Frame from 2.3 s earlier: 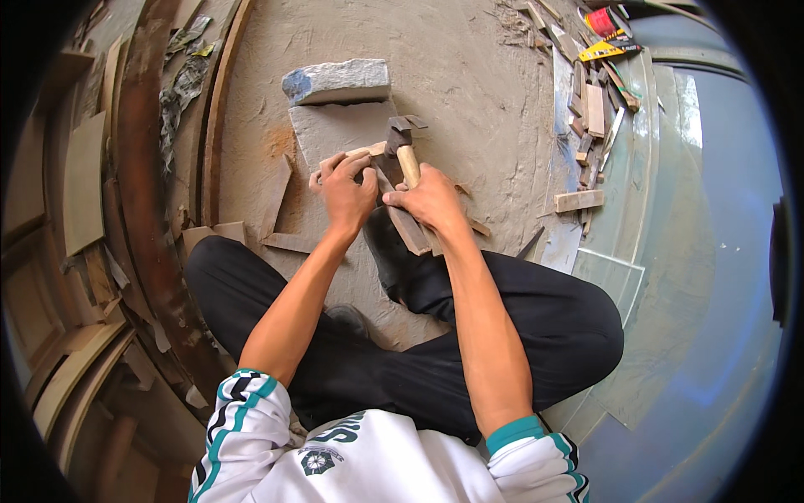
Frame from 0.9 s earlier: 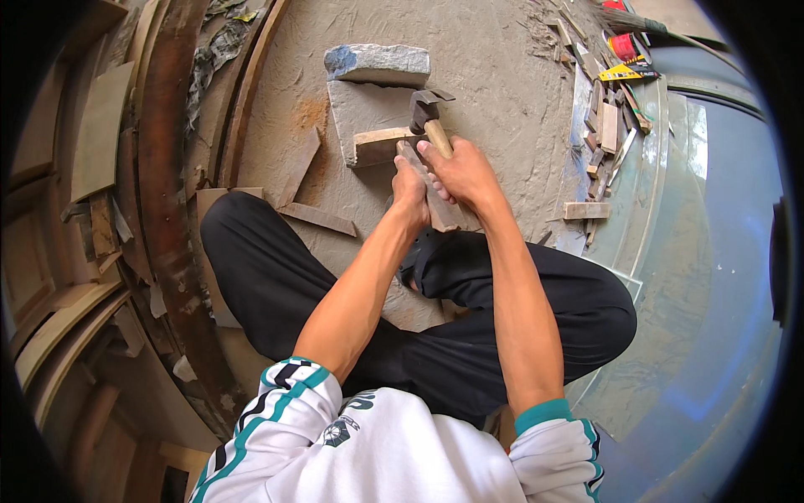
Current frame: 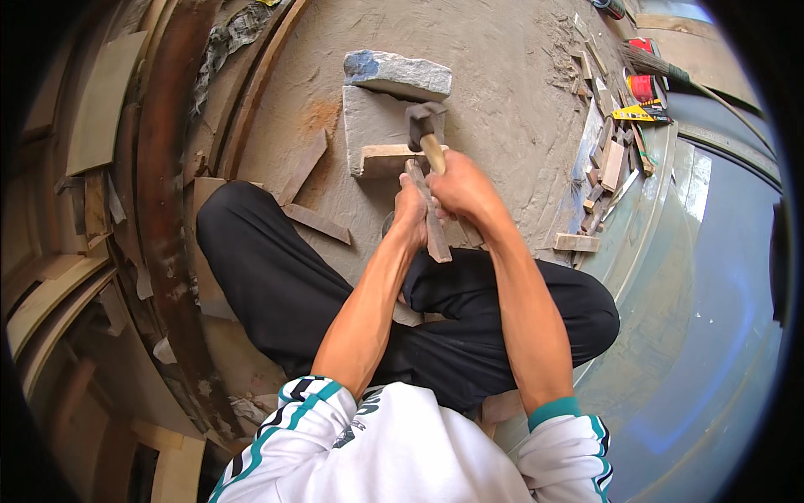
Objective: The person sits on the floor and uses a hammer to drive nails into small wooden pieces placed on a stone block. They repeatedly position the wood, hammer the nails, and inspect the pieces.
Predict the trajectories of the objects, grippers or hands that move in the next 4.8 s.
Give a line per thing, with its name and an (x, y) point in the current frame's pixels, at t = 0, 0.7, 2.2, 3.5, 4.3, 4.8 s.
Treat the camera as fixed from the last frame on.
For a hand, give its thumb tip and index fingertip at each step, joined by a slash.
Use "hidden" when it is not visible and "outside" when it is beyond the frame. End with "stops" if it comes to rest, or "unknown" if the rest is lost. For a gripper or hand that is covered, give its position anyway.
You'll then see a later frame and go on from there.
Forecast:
claw hammer with wooden handle: (432, 150) (440, 155) (461, 197) (458, 203) (461, 195) (463, 196)
small rectangular wooden block: (391, 158) (391, 158) (391, 158) (411, 151) stops
left hand: (402, 172)/(433, 188) (402, 174)/(433, 190) (403, 166)/(434, 184) (392, 168)/(399, 142) stops
right hand: (431, 166)/(436, 165) (438, 169)/(441, 168) (423, 222)/(438, 210) (423, 214)/(437, 224) (431, 211)/(442, 214) (434, 210)/(441, 213)

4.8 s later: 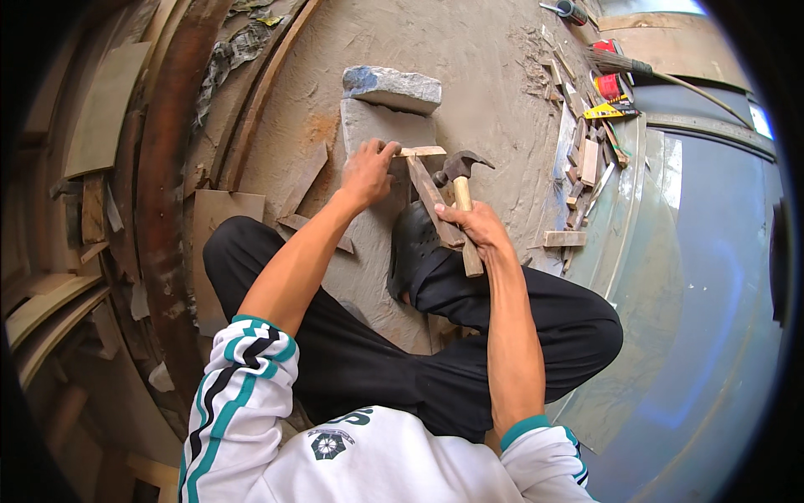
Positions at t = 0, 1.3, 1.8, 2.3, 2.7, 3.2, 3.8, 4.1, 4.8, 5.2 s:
claw hammer with wooden handle: (462, 194) (462, 196) (453, 158) (460, 126) (464, 128) (456, 138) (459, 125) (442, 142) (453, 141) (458, 137)
L-shaped mitred wooden piece: (431, 200) (431, 200) (426, 206) (423, 208) (423, 209) (422, 211) (421, 215) stops
left hand: (389, 177)/(397, 151) (405, 170)/(433, 183) (401, 178)/(430, 188) (399, 178)/(427, 191) (398, 180)/(426, 194) stops
right hand: (437, 207)/(443, 213) (436, 204)/(440, 203) (439, 170)/(448, 186) (445, 140)/(452, 146) (450, 139)/(455, 149) (443, 144)/(448, 151) (450, 145)/(454, 151) (443, 163)/(446, 170) (451, 164)/(456, 175) (449, 159)/(454, 168)

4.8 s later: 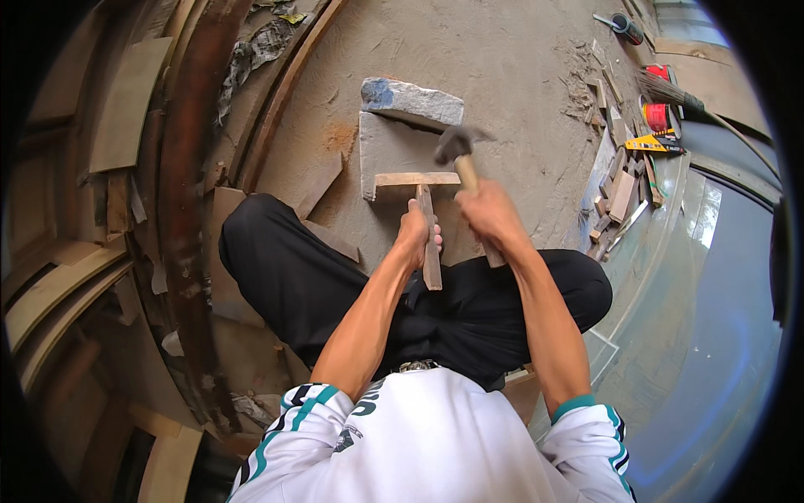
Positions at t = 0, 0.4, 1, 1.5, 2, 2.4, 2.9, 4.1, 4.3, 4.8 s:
claw hammer with wooden handle: (467, 175) (473, 172) (459, 186) (482, 169) (458, 185) (468, 172) (458, 200) (550, 325) (553, 336) (549, 350)
L-shaped mitred wooden piece: (428, 235) (429, 241) (428, 237) (431, 238) (432, 237) (434, 232) (442, 220) (508, 391) (514, 401) (494, 368)
left hand: (412, 201)/(436, 221) (410, 200)/(435, 221) (410, 202)/(435, 222) (412, 201)/(436, 221) (414, 197)/(438, 216) (416, 197)/(440, 214) (425, 194)/(444, 205) (477, 435)/(491, 387) (485, 439)/(488, 399) (468, 390)/(461, 394)
right hand: (461, 200)/(465, 211) (459, 195)/(464, 204) (458, 208)/(462, 217) (461, 191)/(465, 196) (456, 208)/(462, 215) (450, 201)/(458, 203) (437, 232)/(456, 231) (509, 354)/(531, 326) (514, 357)/(533, 336) (516, 348)/(510, 337)

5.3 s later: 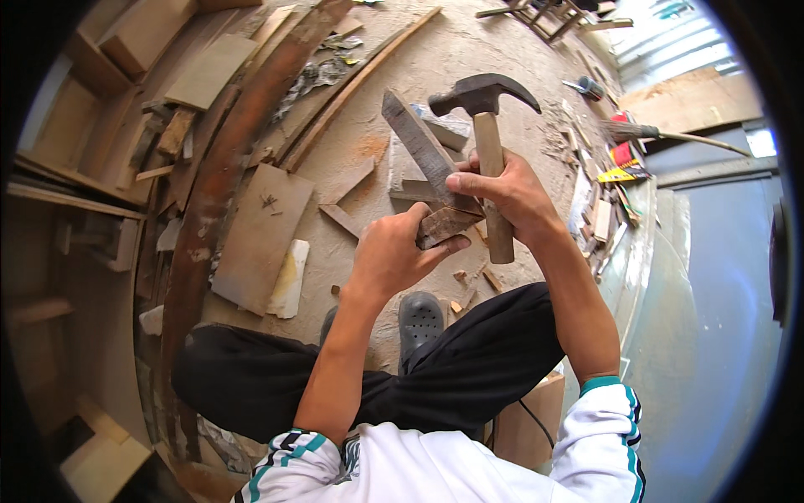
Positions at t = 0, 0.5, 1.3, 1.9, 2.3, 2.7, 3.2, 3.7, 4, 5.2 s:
claw hammer with wooden handle: (490, 151) (489, 148) (487, 124) (483, 114) (478, 121) (468, 127) (467, 125) (476, 128) (479, 122) (513, 126)
L-shaped mitred wooden piece: (448, 184) (447, 175) (392, 137) (378, 99) (384, 101) (378, 98) (372, 93) (374, 96) (381, 103) (390, 95)
left hand: (466, 246)/(431, 227) (436, 234)/(423, 223) (413, 191)/(393, 201) (370, 96)/(369, 140) (368, 93)/(367, 146) (360, 90)/(365, 142) (372, 95)/(376, 121) (383, 113)/(381, 116) (373, 93)/(387, 114) (372, 86)/(393, 109)
right hand: (450, 184)/(463, 166) (453, 188)/(465, 171) (455, 134)/(458, 132) (450, 141)/(456, 132) (450, 146)/(461, 135) (443, 140)/(454, 134) (444, 140)/(460, 134) (450, 148)/(458, 135) (451, 146)/(459, 142) (475, 147)/(484, 144)

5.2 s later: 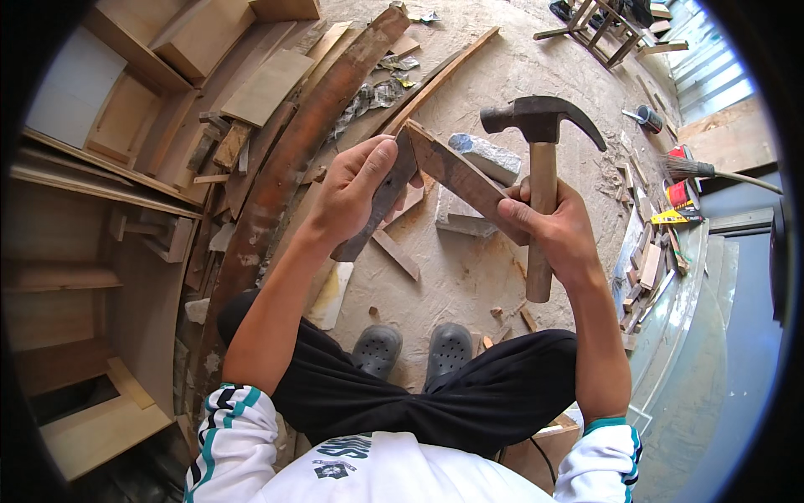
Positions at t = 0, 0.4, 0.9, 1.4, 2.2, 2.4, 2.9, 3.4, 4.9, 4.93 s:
claw hammer with wooden handle: (543, 180) (542, 195) (563, 191) (572, 172) (568, 170) (562, 172) (551, 180) (555, 174) (509, 205) (509, 205)
L-shaped mitred wooden piece: (415, 147) (410, 168) (365, 127) (383, 145) (400, 152) (400, 156) (401, 163) (393, 143) (456, 220) (457, 220)
left hand: (392, 143)/(417, 162) (408, 192)/(407, 172) (359, 134)/(363, 139) (372, 137)/(383, 152) (376, 149)/(408, 159) (370, 150)/(403, 161) (375, 156)/(407, 167) (370, 155)/(402, 154) (472, 249)/(465, 234) (473, 249)/(464, 233)
right hand: (499, 204)/(513, 197) (500, 222)/(514, 218) (534, 199)/(529, 195) (533, 180)/(544, 172) (536, 172)/(544, 170) (533, 176)/(537, 176) (524, 183)/(530, 182) (526, 176)/(531, 174) (476, 234)/(490, 224) (477, 234)/(489, 223)

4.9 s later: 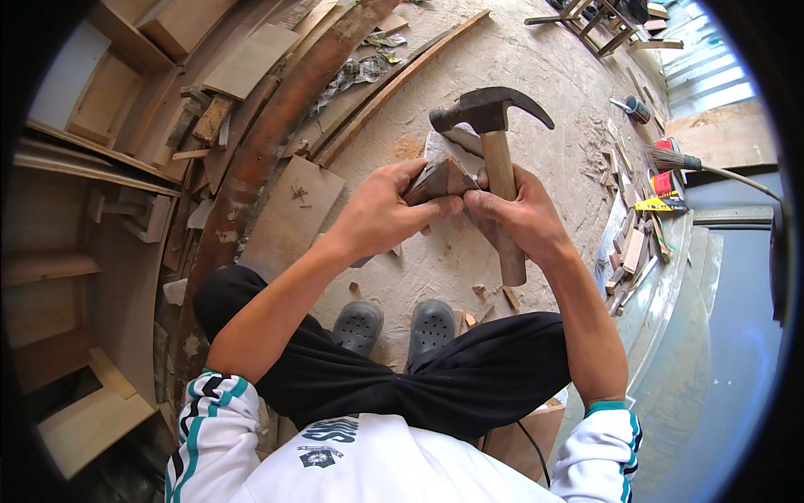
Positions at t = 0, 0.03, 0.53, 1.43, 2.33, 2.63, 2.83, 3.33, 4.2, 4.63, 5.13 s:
claw hammer with wooden handle: (499, 167) (499, 168) (516, 155) (519, 149) (552, 143) (535, 158) (521, 164) (493, 189) (457, 246) (457, 245) (451, 249)
L-shaped mitred wooden piece: (445, 180) (445, 180) (453, 163) (460, 171) (360, 106) (355, 102) (353, 107) (364, 138) (348, 152) (346, 153) (349, 140)
left hand: (462, 209)/(453, 195) (462, 209)/(452, 194) (451, 186)/(442, 184) (454, 191)/(454, 173) (307, 97)/(372, 81) (288, 102)/(354, 76) (313, 129)/(354, 70) (374, 167)/(363, 96) (281, 86)/(378, 136) (307, 92)/(372, 142) (319, 92)/(370, 135)
right hand: (465, 195)/(478, 186) (466, 195)/(478, 186) (471, 181)/(482, 173) (475, 190)/(489, 176) (508, 160)/(507, 160) (503, 171)/(504, 181) (496, 185)/(506, 193) (480, 215)/(503, 218) (484, 258)/(485, 253) (482, 252)/(483, 252) (508, 144)/(520, 155)

